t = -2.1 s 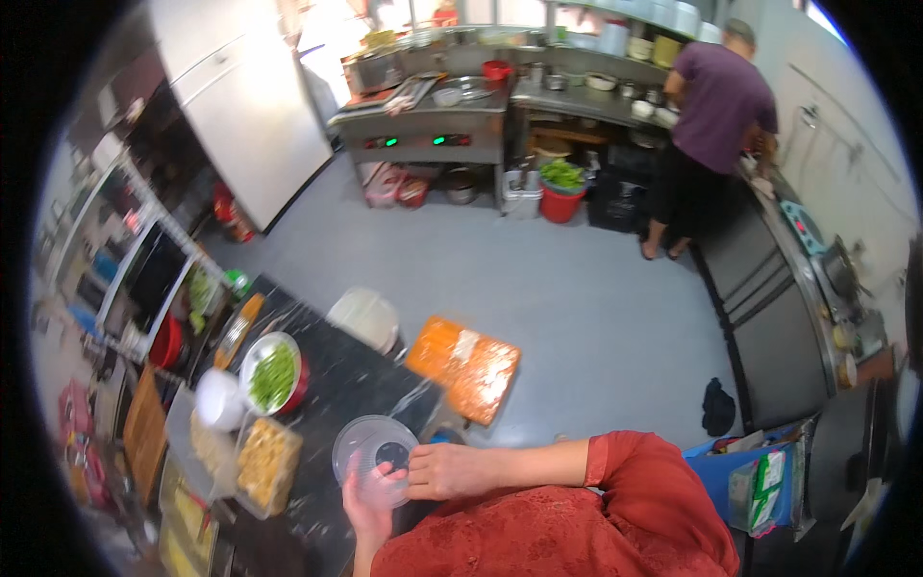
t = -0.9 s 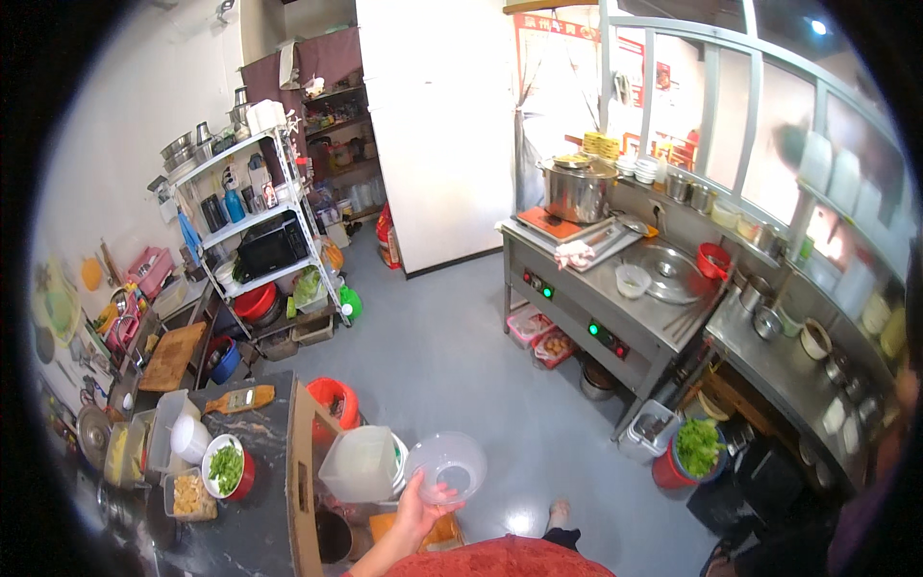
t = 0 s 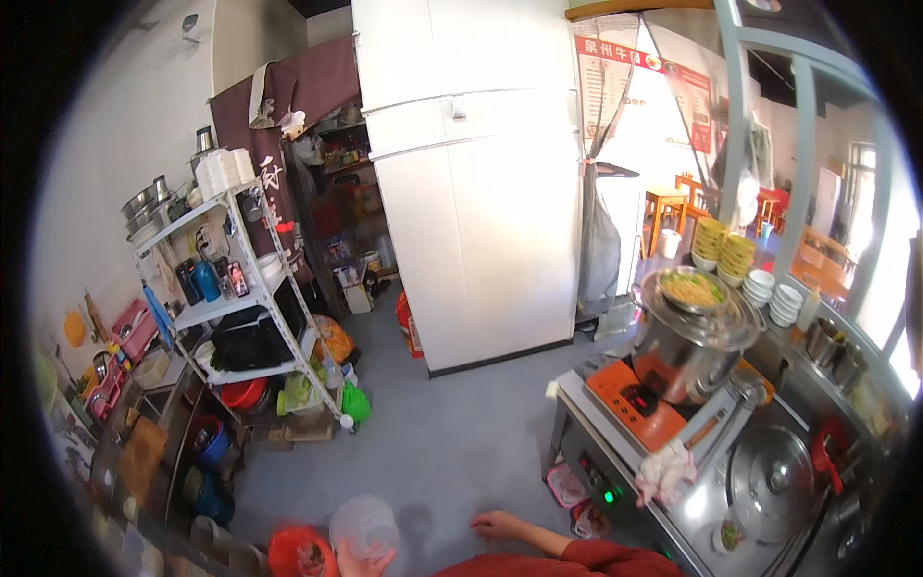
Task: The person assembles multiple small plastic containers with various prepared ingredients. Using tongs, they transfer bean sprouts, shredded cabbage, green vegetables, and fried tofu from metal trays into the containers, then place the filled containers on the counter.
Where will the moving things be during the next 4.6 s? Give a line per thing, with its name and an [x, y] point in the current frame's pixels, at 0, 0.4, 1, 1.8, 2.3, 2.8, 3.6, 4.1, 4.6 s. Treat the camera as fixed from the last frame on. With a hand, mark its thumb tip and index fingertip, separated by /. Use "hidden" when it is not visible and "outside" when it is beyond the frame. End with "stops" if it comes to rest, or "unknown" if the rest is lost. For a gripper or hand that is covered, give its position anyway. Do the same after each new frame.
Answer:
clear round plastic bowl: [363, 531] [380, 454] [396, 384] [400, 393] [411, 383] [404, 400] [390, 412] [400, 406] [386, 481]
left hand: [343, 532]/[359, 527] [363, 460]/[372, 458] [384, 388]/[393, 392] [387, 399]/[409, 413] [395, 387]/[411, 397] [389, 407]/[408, 423] [372, 426]/[398, 434] [377, 422]/[401, 433] [376, 489]/[399, 489]
right hand: [472, 528]/[468, 525] [482, 446]/[478, 449] [480, 373]/[477, 376] [487, 377]/[483, 381] [496, 372]/[492, 377] [511, 377]/[509, 381] [535, 414]/[534, 417] [531, 409]/[531, 412] [450, 417]/[446, 423]

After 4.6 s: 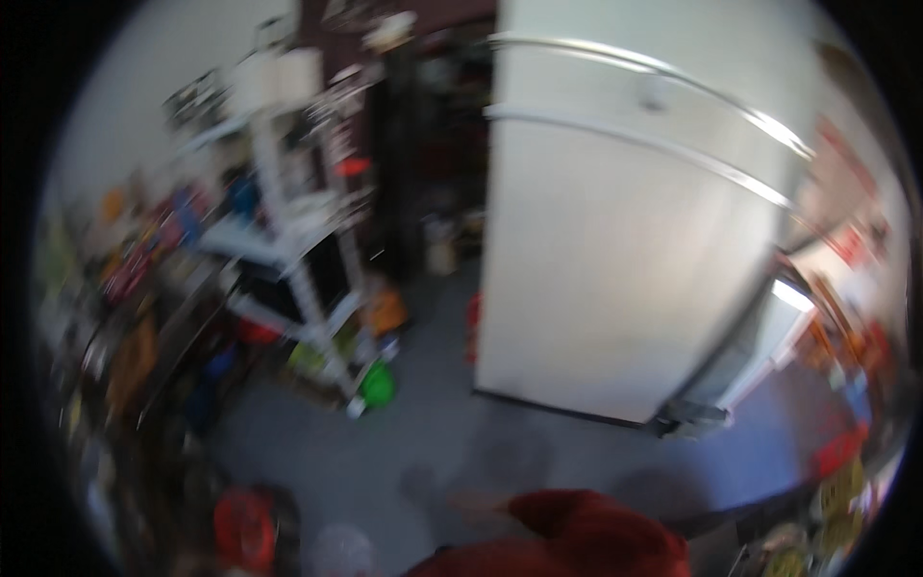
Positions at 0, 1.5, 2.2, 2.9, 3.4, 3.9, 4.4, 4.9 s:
clear round plastic bowl: [343, 552] hidden hidden hidden hidden hidden hidden [71, 446]

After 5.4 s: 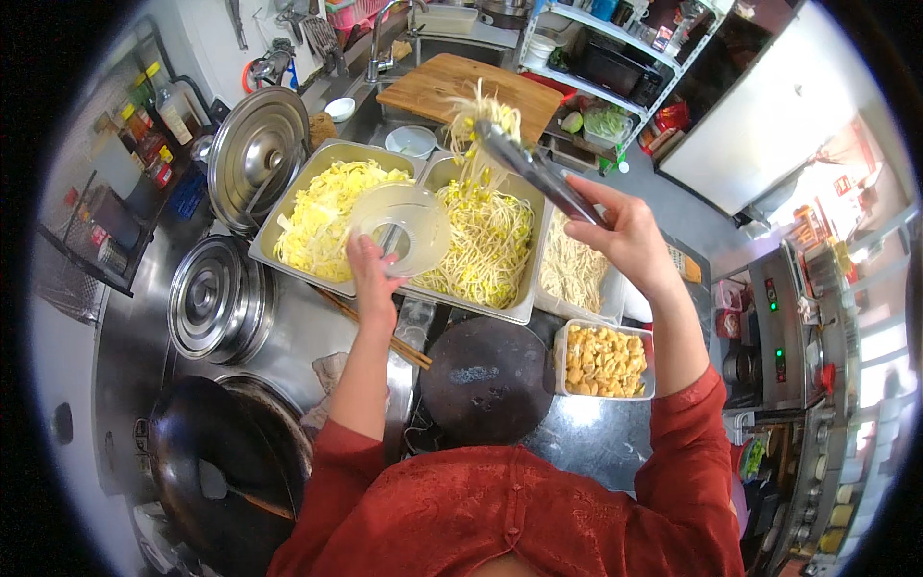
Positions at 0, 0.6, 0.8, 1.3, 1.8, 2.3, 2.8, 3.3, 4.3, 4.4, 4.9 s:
clear round plastic bowl: [399, 231] [457, 226] [453, 226] [477, 234] [377, 253] [398, 257] [405, 240] [373, 264] [532, 288] [553, 305] [623, 344]
metal tongs with red handle: [545, 177] [555, 216] [577, 203] [671, 271] [559, 256] [573, 227] [603, 267] [573, 254] [739, 391] [730, 388] [745, 381]
large bunch of bean sprouts: [483, 130] [446, 237] [456, 233] [477, 243] [384, 262] [397, 269] [410, 250] [373, 271] [534, 296] [554, 312] [619, 346]
left hand: [359, 238]/[361, 231] [409, 219]/[424, 219] [409, 217]/[430, 214] [421, 219]/[450, 218] [328, 268]/[351, 252] [354, 264]/[368, 254] [362, 251]/[390, 239] [328, 275]/[344, 260] [489, 272]/[512, 268] [513, 286]/[533, 282] [606, 322]/[605, 320]
right hand: [564, 230]/[569, 186] [558, 253]/[542, 201] [584, 238]/[571, 193] [666, 301]/[659, 248] [543, 273]/[540, 240] [597, 256]/[586, 213] [584, 280]/[578, 241] [580, 267]/[568, 231] [709, 406]/[723, 375] [697, 402]/[711, 376] [708, 386]/[710, 364]

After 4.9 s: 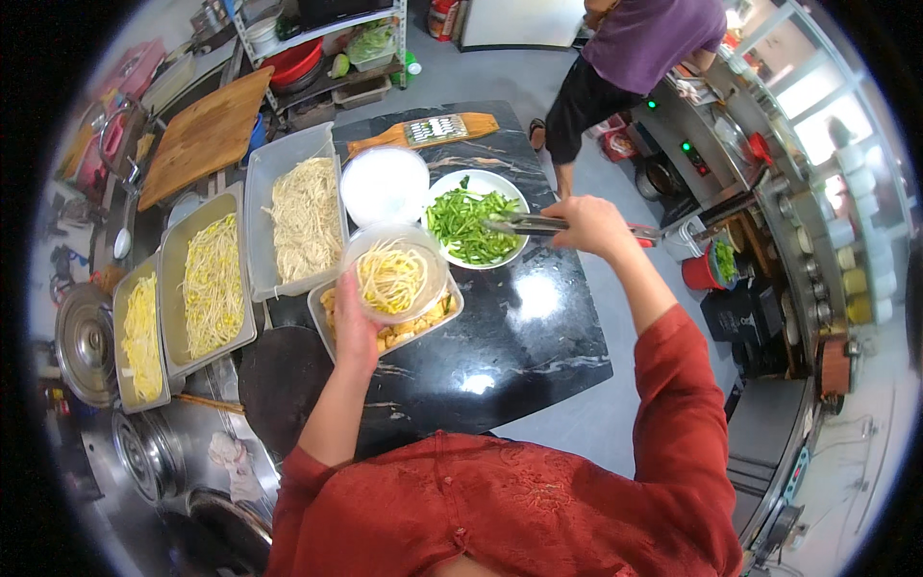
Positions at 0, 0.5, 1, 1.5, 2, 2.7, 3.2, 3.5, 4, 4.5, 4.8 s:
clear round plastic bowl: [394, 273] [446, 258] [397, 272] [425, 264] [257, 356] [166, 376] [169, 356] [178, 320] [189, 320] [180, 313] [181, 316]
metal tongs with red handle: [562, 226] [543, 231] [531, 234] [517, 256] [244, 237] [229, 245] [212, 243] [157, 231] [187, 278] [199, 295] [163, 245]
large bunch of bean sprouts: [391, 277] [439, 273] [394, 286] [418, 285] hidden hidden hidden hidden hidden hidden hidden
bunch of chopped green vegetables: [493, 224] [445, 258] [392, 271] [418, 267] [265, 358] [180, 375] [181, 358] [190, 321] stops
small pinch of bean sprouts: hidden hidden hidden hidden hidden hidden [164, 262] [114, 248] [188, 321] [179, 315] [182, 315]
left hand: [341, 272]/[363, 259] [390, 254]/[407, 245] [342, 274]/[365, 259] [368, 267]/[385, 256] [220, 383]/[232, 355] [146, 411]/[157, 383] [147, 388]/[159, 363] [153, 350]/[168, 328] [158, 352]/[176, 322] [153, 344]/[168, 319] [152, 344]/[170, 322]
right hand: [556, 245]/[544, 217] [563, 261]/[541, 212] [531, 253]/[526, 218] [549, 283]/[528, 231] [271, 253]/[238, 229] [228, 262]/[219, 244] [215, 261]/[205, 235] [183, 258]/[167, 217] [210, 302]/[188, 263] [216, 309]/[188, 285] [187, 261]/[160, 227]

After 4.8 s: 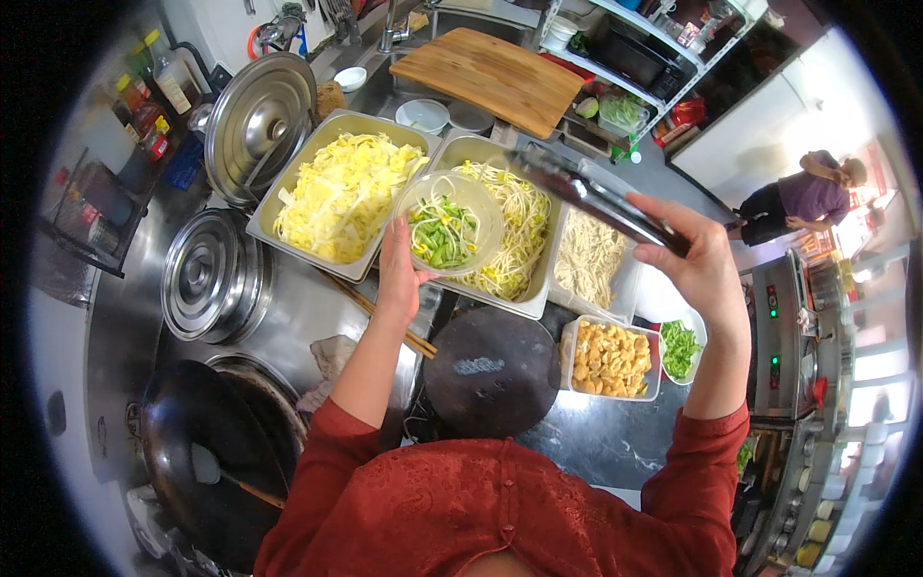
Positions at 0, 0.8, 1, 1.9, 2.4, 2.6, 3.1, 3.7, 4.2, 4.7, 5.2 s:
clear round plastic bowl: [447, 224] [277, 250] [247, 286] [252, 262] [293, 199] [313, 185] [321, 190] [316, 184] [325, 189] [322, 187] [332, 186]
metal tongs with red handle: [613, 209] [485, 167] [420, 158] [390, 139] [395, 49] [377, 98] [393, 141] [397, 133] [390, 141] [376, 125] [419, 156]
bunch of chopped green vegetables: [441, 234] [282, 260] [254, 293] [256, 272] [297, 210] [314, 204] hidden hidden hidden hidden hidden
small pinch of bean sprouts: [448, 224] [270, 248] [244, 282] [244, 261] [285, 196] hidden hidden hidden hidden hidden hidden
bunch of shredded cabbage: hidden hidden [362, 193] [324, 178] [293, 83] [291, 154] [319, 191] [319, 186] [329, 197] stops
left hand: [397, 216]/[410, 210] [235, 282]/[252, 258] [210, 327]/[223, 298] [216, 295]/[230, 273] [252, 216]/[264, 212] [260, 206]/[281, 194] [271, 203]/[290, 192] [277, 201]/[288, 194] [276, 216]/[294, 198] [277, 213]/[295, 197] [277, 203]/[298, 193]
right hand: [636, 254]/[632, 199] [497, 198]/[474, 142] [432, 180]/[402, 150] [408, 149]/[386, 130] [434, 64]/[411, 34] [399, 104]/[375, 84] [397, 157]/[382, 137] [407, 147]/[394, 125] [398, 159]/[384, 136] [402, 141]/[388, 114] [432, 171]/[402, 144]

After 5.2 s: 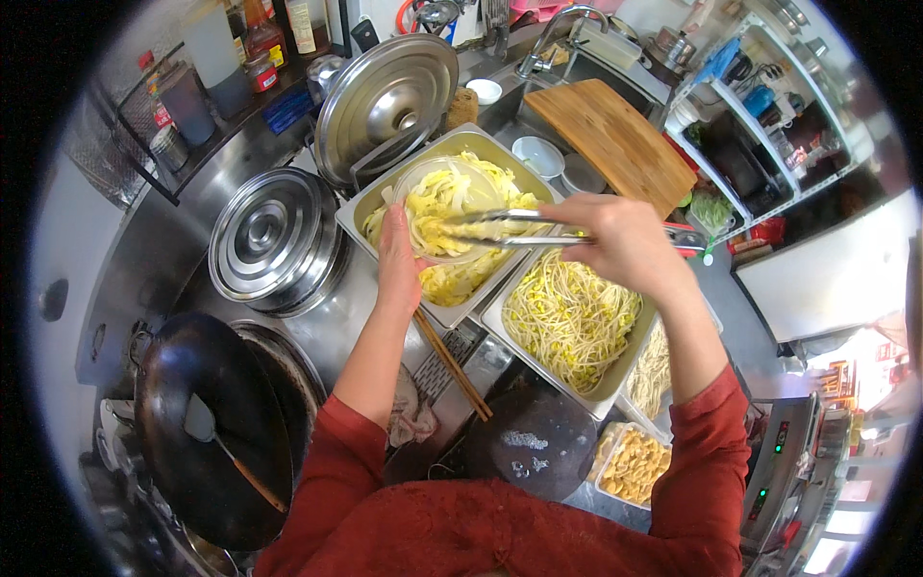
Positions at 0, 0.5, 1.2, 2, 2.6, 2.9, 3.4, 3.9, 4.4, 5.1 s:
clear round plastic bowl: [447, 209] [457, 224] [444, 217] [442, 218] [431, 210] [429, 210] [448, 217] [448, 230] [529, 388] [596, 436]
metal tongs with red handle: [562, 229] [558, 213] [550, 239] [540, 212] [541, 200] [568, 159] [561, 217] [581, 237] [724, 478] [691, 515]
bunch of shredded cabbage: [441, 213] [455, 231] [440, 220] [439, 224] [430, 213] [428, 213] [445, 220] [446, 235] [530, 389] [595, 437]
left hand: [384, 205]/[404, 198] [397, 213]/[424, 206] [385, 222]/[406, 207] [390, 227]/[392, 214] [381, 223]/[386, 210] [382, 220]/[389, 210] [387, 216]/[406, 206] [386, 228]/[412, 214] [479, 355]/[505, 340] [576, 422]/[581, 407]
right hand: [569, 250]/[551, 209] [553, 239]/[540, 200] [548, 257]/[538, 227] [544, 237]/[536, 200] [561, 230]/[556, 187] [594, 207]/[597, 156] [562, 245]/[541, 205] [579, 260]/[569, 223] [708, 497]/[717, 469] [684, 526]/[695, 503]

